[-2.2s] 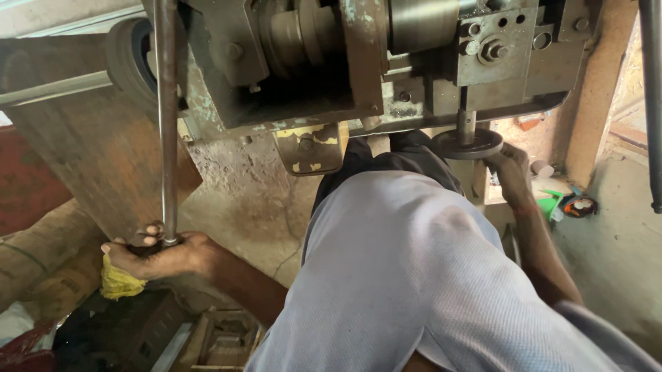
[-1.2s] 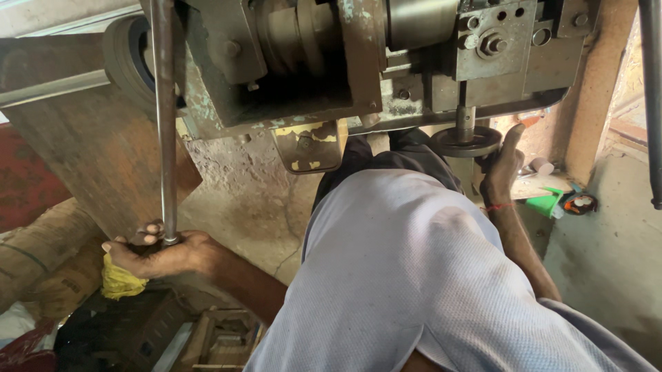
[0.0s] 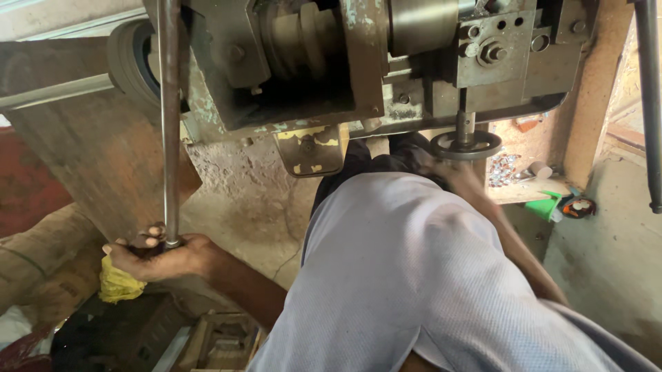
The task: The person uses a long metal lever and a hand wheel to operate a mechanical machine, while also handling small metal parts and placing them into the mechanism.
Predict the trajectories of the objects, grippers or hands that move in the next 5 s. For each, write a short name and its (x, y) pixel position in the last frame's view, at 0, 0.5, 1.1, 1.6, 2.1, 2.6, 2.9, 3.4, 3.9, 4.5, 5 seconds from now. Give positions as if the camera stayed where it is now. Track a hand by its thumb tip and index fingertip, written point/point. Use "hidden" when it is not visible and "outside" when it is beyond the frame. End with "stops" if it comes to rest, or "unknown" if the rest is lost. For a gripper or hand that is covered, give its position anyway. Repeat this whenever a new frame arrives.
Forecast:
left hand: (107, 252)/(122, 244) (112, 256)/(118, 244) (113, 255)/(122, 242) (112, 254)/(124, 242) (158, 235)/(130, 253) (114, 255)/(121, 243) (112, 257)/(116, 241) (109, 251)/(125, 243) (115, 250)/(123, 237) (119, 249)/(125, 236) (106, 250)/(127, 242)
right hand: (445, 167)/(447, 155) (475, 146)/(454, 162) (523, 136)/(480, 149) (432, 156)/(430, 158) (442, 157)/(442, 152) (469, 154)/(461, 151) (456, 158)/(454, 158) (528, 136)/(484, 151) (492, 145)/(473, 143) (444, 160)/(438, 160) (461, 161)/(457, 159)

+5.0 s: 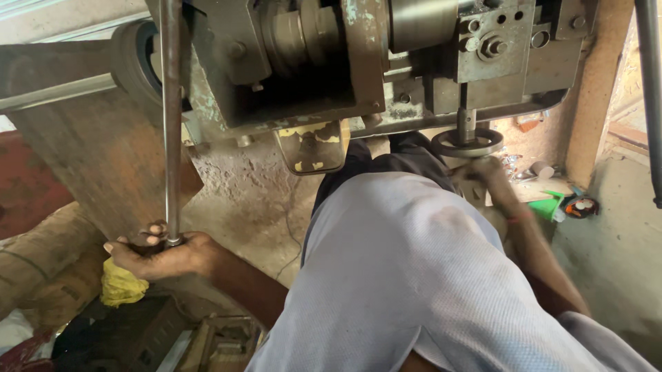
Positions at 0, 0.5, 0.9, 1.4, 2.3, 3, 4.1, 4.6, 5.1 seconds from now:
left hand: (108, 249)/(128, 241) (106, 252)/(123, 244) (106, 249)/(127, 242) (134, 262)/(121, 240) (114, 253)/(130, 244) (122, 262)/(108, 245) (112, 252)/(124, 246) (135, 261)/(130, 243) (112, 254)/(122, 242)
right hand: (462, 159)/(458, 157) (508, 139)/(476, 138) (527, 132)/(482, 144) (448, 145)/(452, 145) (441, 164)/(434, 161) (513, 140)/(478, 139) (465, 143)/(459, 144) (458, 146)/(458, 138) (457, 152)/(457, 142)

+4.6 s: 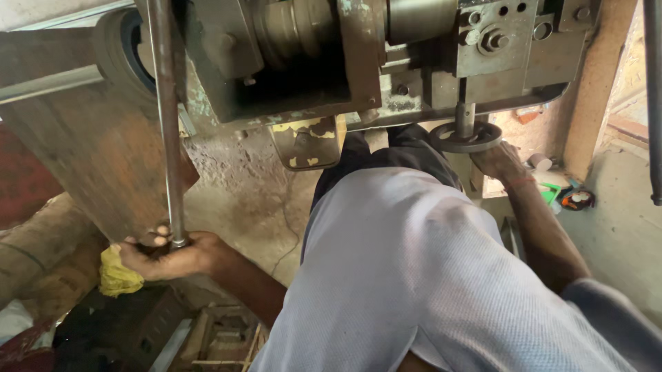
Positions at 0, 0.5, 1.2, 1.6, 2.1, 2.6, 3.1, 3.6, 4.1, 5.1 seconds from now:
left hand: (129, 260)/(125, 242) (107, 253)/(116, 241) (108, 253)/(119, 242) (132, 261)/(108, 244) (115, 260)/(115, 238) (117, 258)/(109, 241) (101, 253)/(116, 242) (103, 254)/(126, 247) (108, 257)/(114, 243) (100, 256)/(115, 244)
right hand: (457, 143)/(456, 135) (455, 149)/(456, 139) (528, 129)/(479, 143) (526, 131)/(482, 152) (481, 152)/(469, 156) (435, 154)/(437, 155) (434, 153)/(437, 148) (523, 130)/(477, 142) (493, 136)/(467, 144) (433, 163)/(435, 160)

